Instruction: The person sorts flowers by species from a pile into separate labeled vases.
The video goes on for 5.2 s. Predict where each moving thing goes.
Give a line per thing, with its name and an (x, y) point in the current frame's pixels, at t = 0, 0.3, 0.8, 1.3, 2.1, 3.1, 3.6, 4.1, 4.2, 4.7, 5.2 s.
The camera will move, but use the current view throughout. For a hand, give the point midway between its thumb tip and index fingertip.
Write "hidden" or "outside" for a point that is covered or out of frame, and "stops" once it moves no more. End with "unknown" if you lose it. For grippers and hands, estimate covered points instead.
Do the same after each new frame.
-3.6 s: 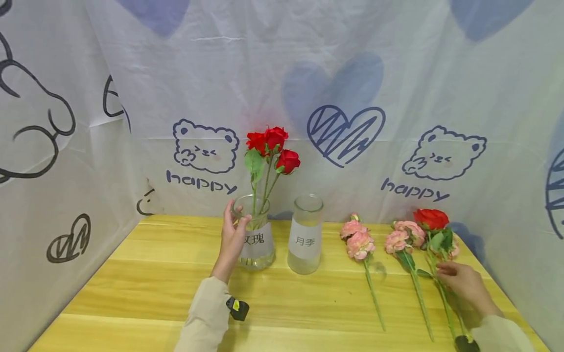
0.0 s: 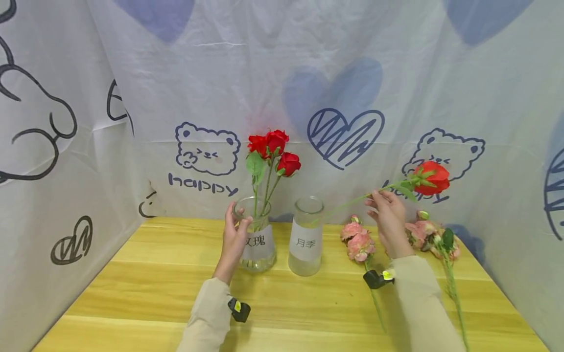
red rose: (401, 187) (387, 174) (367, 162) (350, 162) (318, 147) (251, 177) (237, 180) stops
right hand: (366, 191) (354, 181) (333, 173) (318, 170) (285, 172) (253, 187) (257, 187) (265, 185) (267, 184) (290, 182) (321, 187)

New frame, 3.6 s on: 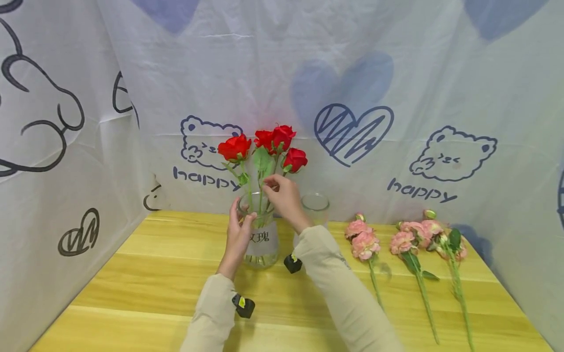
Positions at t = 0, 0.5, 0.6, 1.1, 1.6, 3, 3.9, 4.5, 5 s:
pink China rose sprig: (368, 256) (368, 256) (368, 256) (368, 256) (368, 256) (368, 256) (368, 256) (368, 256) (390, 258)
left hand: (246, 203) (246, 204) (246, 204) (247, 204) (246, 203) (268, 214) (305, 225) stops
right hand: (262, 183) (270, 181) (273, 180) (296, 179) (327, 184) (372, 240) (371, 258) (369, 263) (367, 266)

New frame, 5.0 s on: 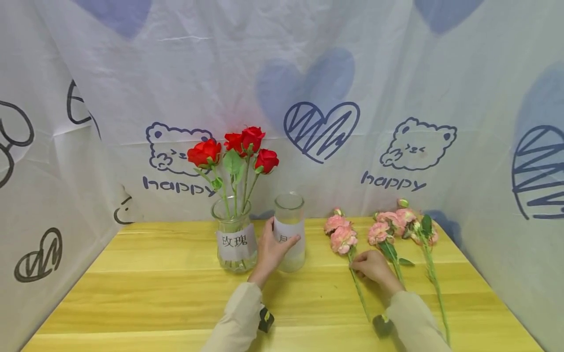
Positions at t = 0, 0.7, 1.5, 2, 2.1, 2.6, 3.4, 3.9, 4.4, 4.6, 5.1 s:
pink China rose sprig: (348, 251) (345, 252) (351, 230) (361, 214) (362, 212) (368, 189) (369, 156) (357, 155) (331, 158) (316, 158) (302, 157)
right hand: (346, 260) (346, 261) (345, 246) (352, 228) (353, 225) (356, 203) (346, 168) (333, 165) (312, 171) (305, 174) (295, 181)

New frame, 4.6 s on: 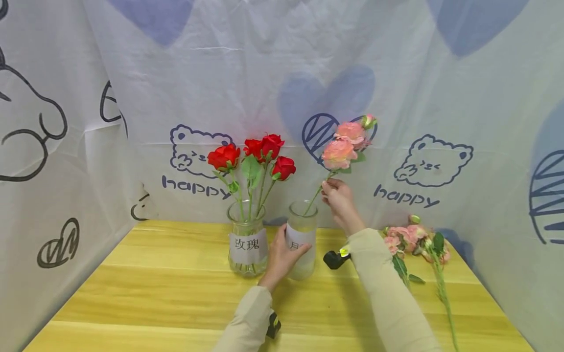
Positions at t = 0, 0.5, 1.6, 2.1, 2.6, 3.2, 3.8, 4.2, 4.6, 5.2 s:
pink China rose sprig: (333, 167) (319, 165) (307, 198) stops
pink China rose sprig: (400, 264) (400, 264) (400, 264) (400, 264) (400, 264) (400, 264) (400, 264) (399, 260) (400, 261) (403, 253)
right hand: (320, 182) (309, 188) (327, 194) (343, 201) (369, 220) (392, 253) (400, 274) (400, 280) (399, 283) (395, 273)

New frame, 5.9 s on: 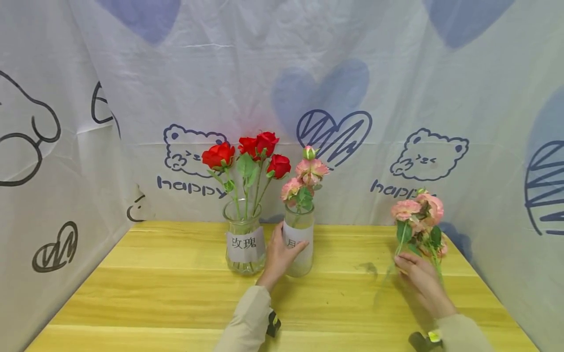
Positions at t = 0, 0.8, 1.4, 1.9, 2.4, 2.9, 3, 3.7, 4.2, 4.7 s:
pink China rose sprig: (405, 233) (412, 215) (409, 192) (399, 181) (377, 165) (344, 156) (339, 158) (319, 171) (319, 186) (308, 207)
right hand: (384, 251) (380, 225) (371, 199) (361, 188) (344, 182) (324, 181) (321, 183) (310, 195) (314, 196) (328, 203)

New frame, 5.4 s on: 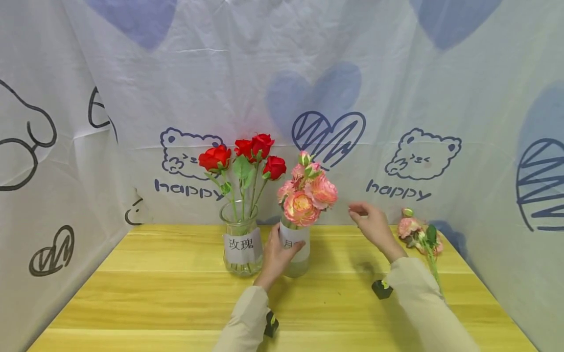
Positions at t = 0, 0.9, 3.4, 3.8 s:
pink China rose sprig: (428, 250) (428, 250) (427, 247) (438, 229)
right hand: (345, 207) (395, 235) (419, 264) (418, 247)

